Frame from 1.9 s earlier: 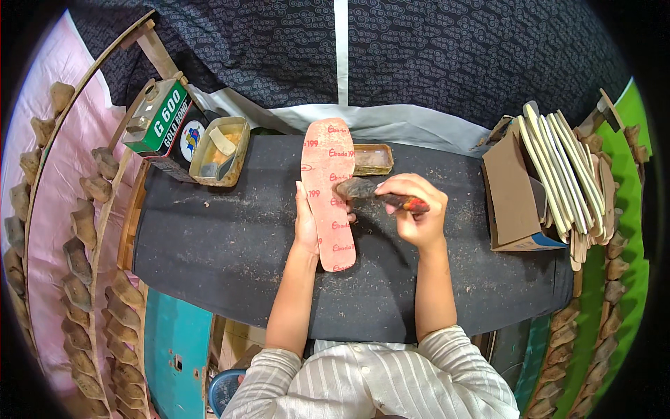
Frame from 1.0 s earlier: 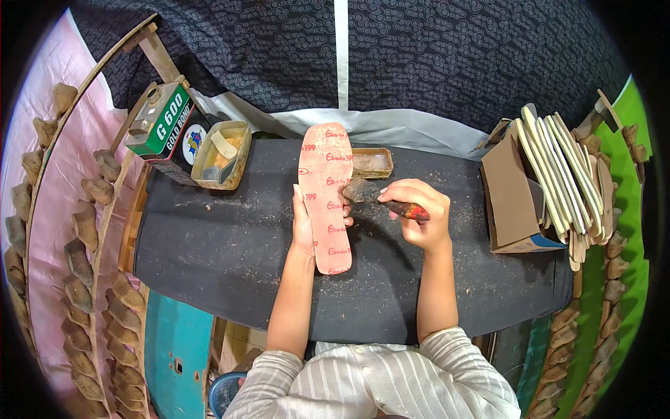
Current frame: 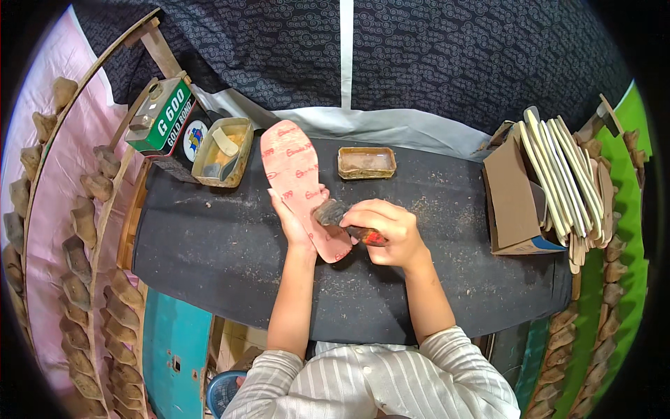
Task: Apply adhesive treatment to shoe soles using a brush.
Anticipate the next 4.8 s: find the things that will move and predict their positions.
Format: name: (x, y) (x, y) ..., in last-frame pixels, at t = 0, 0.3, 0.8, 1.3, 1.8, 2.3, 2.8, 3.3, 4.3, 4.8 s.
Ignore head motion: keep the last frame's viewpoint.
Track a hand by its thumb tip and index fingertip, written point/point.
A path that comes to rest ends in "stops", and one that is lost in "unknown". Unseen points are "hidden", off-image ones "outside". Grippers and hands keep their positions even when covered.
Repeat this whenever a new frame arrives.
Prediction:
pink insole with red crosswise lettering: (301, 192) (290, 191) (289, 189) (295, 191) (295, 192) (312, 218) (295, 249) (261, 357) outside (255, 415)
red-handled glue brush: (350, 224) (362, 237) (397, 166) (386, 171) (377, 171) stops
left hand: (266, 190)/(307, 177) (253, 192)/(294, 172) (250, 192)/(293, 171) (258, 190)/(305, 177) (259, 190)/(305, 175) (273, 217)/(323, 207) (285, 273)/(288, 251) (288, 395)/(278, 382) outside (269, 416)/(263, 415)
right hand: (369, 233)/(351, 218) (385, 234)/(362, 230) (401, 177)/(401, 163) (384, 182)/(387, 165) (405, 190)/(409, 159) (336, 199)/(340, 176) (304, 226)/(303, 211) (262, 350)/(259, 332) outside (270, 416)/(265, 412)

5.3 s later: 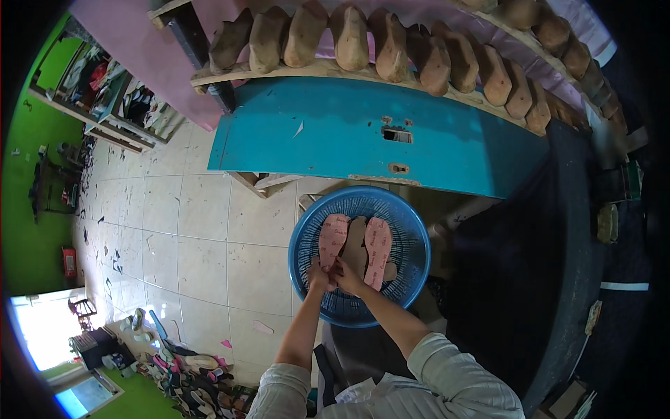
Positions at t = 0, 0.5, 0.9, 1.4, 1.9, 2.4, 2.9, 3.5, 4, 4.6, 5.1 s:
pink insole with red lengthwise lettering: hidden hidden hidden hidden hidden hidden hidden hidden hidden (584, 377) (577, 302)
left hand: (320, 269)/(316, 262) (323, 268)/(316, 249) (321, 272)/(316, 250) (319, 279)/(318, 266) (387, 297)/(384, 292) (519, 384)/(521, 380) (543, 405)/(545, 402) (562, 393)/(561, 391) (557, 402)/(556, 401) (584, 378)/(587, 363) (581, 303)/(581, 292)
right hand: (326, 275)/(329, 257) (328, 280)/(328, 260) (347, 271)/(350, 261) (357, 278)/(360, 275) (418, 322)/(424, 322) (517, 405)/(520, 407) outside unknown

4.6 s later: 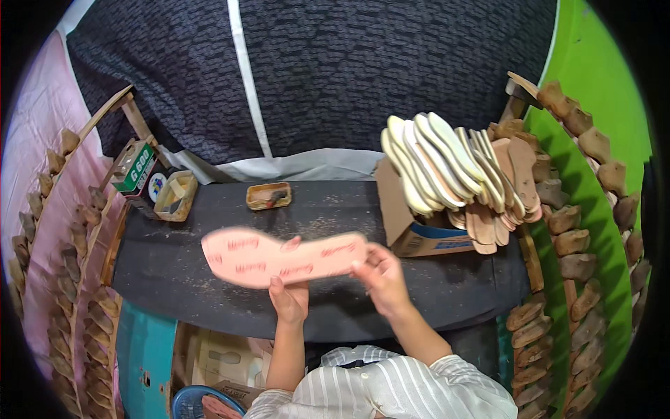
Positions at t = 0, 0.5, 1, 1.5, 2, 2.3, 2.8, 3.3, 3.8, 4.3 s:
red-handled glue brush: (274, 198) (274, 198) (281, 199) (250, 212) (228, 238) (228, 227) (228, 235) (227, 226) (223, 240) (222, 247)
pink insole with red lengthwise lettering: (285, 259) (233, 251) (247, 251) (240, 249) stops
left hand: (270, 275)/(280, 240) (231, 248)/(233, 235) (227, 237)/(258, 232) (223, 240)/(255, 231) (222, 245)/(246, 239) (221, 242)/(246, 236) (218, 243)/(243, 237) (216, 249)/(239, 235) (222, 247)/(244, 235) (213, 243)/(241, 232)
right hand: (354, 265)/(353, 247) (276, 258)/(283, 242) (280, 201)/(280, 192) (254, 221)/(252, 210) (234, 253)/(229, 235) (234, 245)/(227, 227) (239, 251)/(225, 232) (234, 245)/(224, 228) (232, 257)/(221, 241) (234, 264)/(220, 247)

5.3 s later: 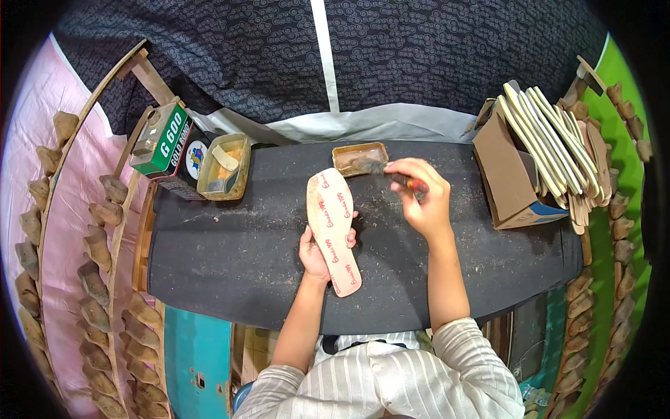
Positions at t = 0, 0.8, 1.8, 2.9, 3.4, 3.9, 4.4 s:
red-handled glue brush: (393, 175) (357, 160) (345, 206) (342, 212) (359, 196) (353, 209) (348, 204)
left hand: (305, 225)/(337, 203) (301, 221)/(337, 201) (296, 226)/(327, 207) (297, 230)/(325, 204) (293, 234)/(329, 206) (288, 234)/(320, 207) (287, 232)/(318, 205)
right hand: (395, 184)/(392, 168) (365, 160)/(356, 153) (347, 230)/(344, 208) (348, 234)/(342, 213) (363, 209)/(357, 194) (355, 231)/(352, 211) (359, 223)/(349, 206)

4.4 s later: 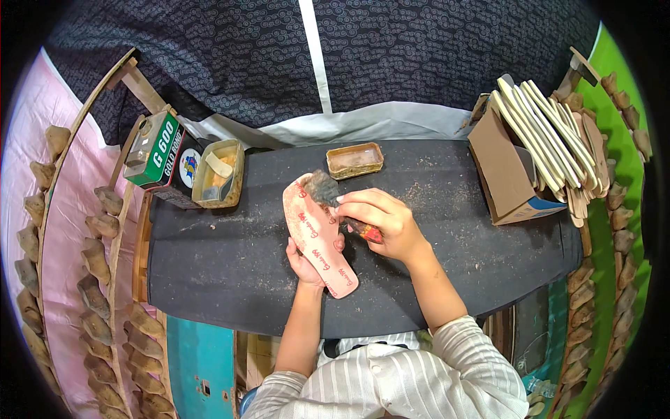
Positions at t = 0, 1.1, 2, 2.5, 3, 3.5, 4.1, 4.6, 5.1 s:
red-handled glue brush: (344, 208) (327, 231) (331, 230) (341, 247) (330, 251) (326, 243) (372, 170) (347, 164) (359, 162)
pink insole with red lengthwise lettering: (316, 235) (316, 234) (311, 234) (306, 233) (299, 233) (302, 232) (307, 236) stops
left hand: (285, 237)/(314, 209) (282, 233)/(307, 206) (280, 235)/(303, 207) (275, 233)/(301, 205) (271, 235)/(295, 205) (273, 233)/(298, 205) (278, 236)/(304, 207) (282, 233)/(312, 207) (281, 233)/(313, 207)
right hand: (356, 227)/(345, 211) (349, 253)/(328, 240) (346, 247)/(328, 236) (357, 250)/(334, 245) (349, 256)/(329, 249) (347, 252)/(323, 249) (382, 181)/(367, 168) (357, 162)/(343, 155) (367, 166)/(352, 154)

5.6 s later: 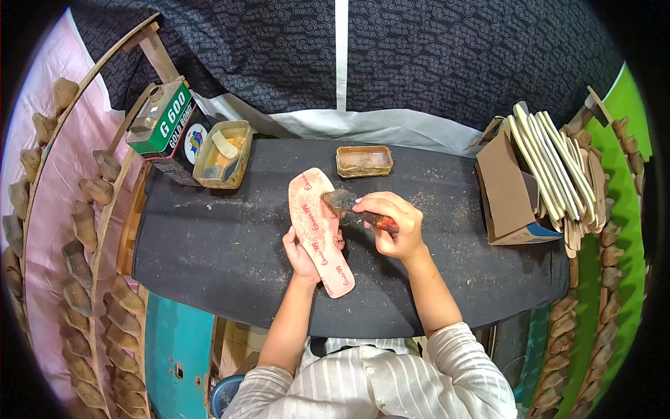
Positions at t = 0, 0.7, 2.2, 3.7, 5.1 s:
red-handled glue brush: (361, 212) (358, 203) (335, 223) (335, 236) (322, 254)
pink insole with red lengthwise lettering: (318, 233) (322, 233) (305, 230) (294, 227) (303, 229)
left hand: (289, 225)/(327, 208) (292, 226)/(328, 209) (269, 231)/(296, 203) (262, 227)/(286, 198) (276, 224)/(304, 203)
right hand: (372, 219)/(360, 203) (364, 221)/(356, 203) (344, 237)/(333, 224) (351, 238)/(331, 228) (337, 260)/(322, 253)

